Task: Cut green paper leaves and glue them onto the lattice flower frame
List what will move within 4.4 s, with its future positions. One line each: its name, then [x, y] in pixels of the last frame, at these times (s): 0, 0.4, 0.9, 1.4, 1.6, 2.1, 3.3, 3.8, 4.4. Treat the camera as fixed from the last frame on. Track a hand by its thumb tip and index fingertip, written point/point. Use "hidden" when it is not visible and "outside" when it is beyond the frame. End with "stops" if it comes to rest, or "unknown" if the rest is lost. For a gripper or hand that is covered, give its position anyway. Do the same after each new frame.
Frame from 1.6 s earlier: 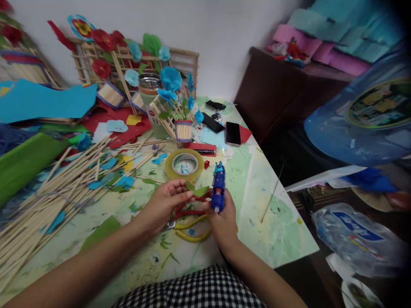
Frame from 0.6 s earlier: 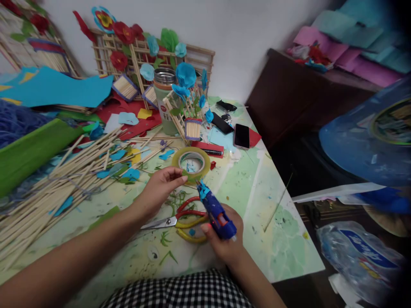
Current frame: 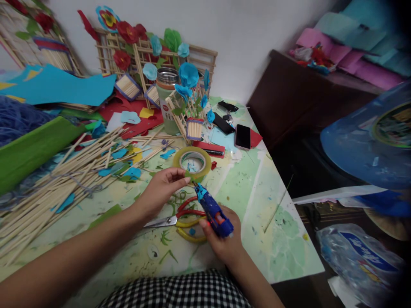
blue hot glue gun: [213, 210] [213, 210] [215, 204] [229, 197] stops
small green paper leaf: [192, 180] [192, 180] [192, 175] [192, 177] [193, 174] [184, 189] [215, 108] [211, 103] [205, 81]
stick lattice frame with blue flowers: [188, 109] [188, 109] [188, 109] [188, 109] [188, 109] [188, 109] [193, 108] [194, 106] [187, 85]
left hand: [193, 179]/[188, 178] [194, 178]/[188, 177] [189, 173]/[184, 170] [184, 177]/[179, 172] [186, 179]/[181, 180] [185, 191]/[180, 197] [187, 126]/[183, 124] [191, 118]/[186, 118] [174, 104]/[173, 101]
right hand: [201, 221]/[213, 228] [200, 220]/[213, 229] [206, 210]/[216, 219] [227, 193]/[232, 179] [207, 182]/[203, 162] [183, 184]/[182, 183] [216, 110]/[215, 113] [216, 103]/[214, 107] [204, 80]/[201, 85]

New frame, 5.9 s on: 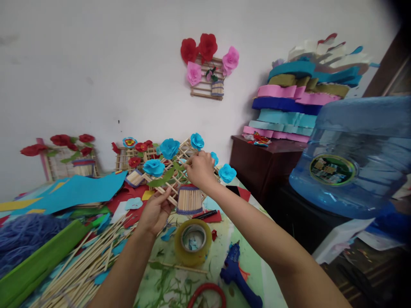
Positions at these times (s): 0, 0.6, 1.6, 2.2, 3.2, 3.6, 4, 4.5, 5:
right hand: [186, 164]/[188, 164] [186, 164]/[189, 165] [185, 166]/[188, 166] [186, 171]/[184, 171] [186, 173]/[184, 178] [184, 176]/[180, 172] [175, 183]/[176, 170] [190, 172]/[186, 172] [193, 173]/[189, 174]

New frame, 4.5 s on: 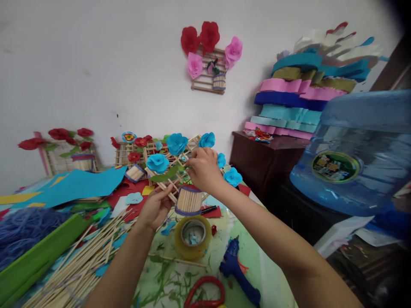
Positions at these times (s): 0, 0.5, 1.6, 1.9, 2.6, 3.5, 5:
stick lattice frame with blue flowers: [189, 174] [189, 174] [191, 175] [192, 176] [191, 174] [192, 176] [198, 180]
right hand: [190, 168]/[186, 167] [193, 168]/[189, 169] [186, 167]/[189, 166] [188, 167]/[191, 167] [193, 170]/[196, 169] [197, 167]/[196, 165] [196, 180]/[194, 166]

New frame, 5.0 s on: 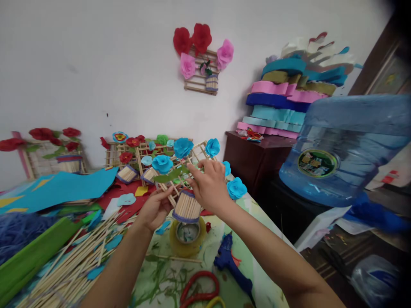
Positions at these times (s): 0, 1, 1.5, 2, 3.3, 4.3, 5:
stick lattice frame with blue flowers: [192, 178] hidden hidden [179, 176] [215, 200] stops
right hand: [191, 178]/[188, 165] [217, 261]/[209, 241] unknown

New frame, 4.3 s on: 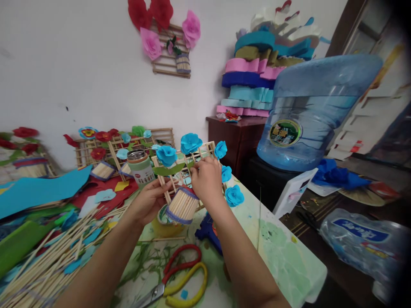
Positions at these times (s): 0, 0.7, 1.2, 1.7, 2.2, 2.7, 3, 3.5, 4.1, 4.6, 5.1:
stick lattice frame with blue flowers: [190, 178] [188, 177] [188, 177] [187, 177] [188, 176] [191, 176] [190, 175] [191, 176] [191, 177] [176, 166] [169, 154]
left hand: [174, 183]/[175, 180] [173, 183]/[173, 179] [174, 183]/[172, 180] [173, 182]/[172, 180] [176, 183]/[174, 180] [180, 185]/[180, 182] [179, 184]/[178, 181] [174, 184]/[176, 181] [177, 185]/[180, 182] [163, 178]/[162, 174] [155, 173]/[156, 167]
right hand: [194, 167]/[193, 170] [192, 168]/[190, 168] [193, 168]/[191, 170] [192, 171]/[190, 173] [193, 169]/[191, 171] [195, 170]/[193, 171] [194, 167]/[198, 169] [195, 163]/[198, 168] [196, 164]/[201, 167] [200, 159]/[203, 166] [188, 161]/[194, 168]

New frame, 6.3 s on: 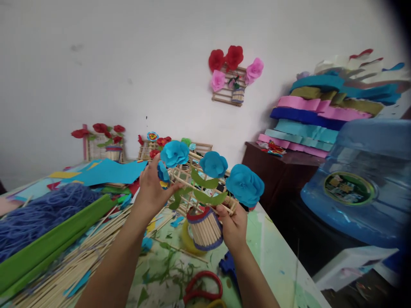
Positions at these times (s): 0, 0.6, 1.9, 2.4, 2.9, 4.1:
stick lattice frame with blue flowers: [204, 195] [226, 185] [223, 188] [223, 190] hidden [221, 185]
left hand: [182, 186]/[162, 155] [201, 203]/[216, 198] [199, 197]/[214, 183] [200, 202]/[209, 195] unknown
right hand: [218, 204]/[212, 200] [246, 190]/[240, 197] [247, 197]/[239, 203] [250, 195]/[242, 201] [234, 208]/[229, 206] [256, 191]/[251, 191]

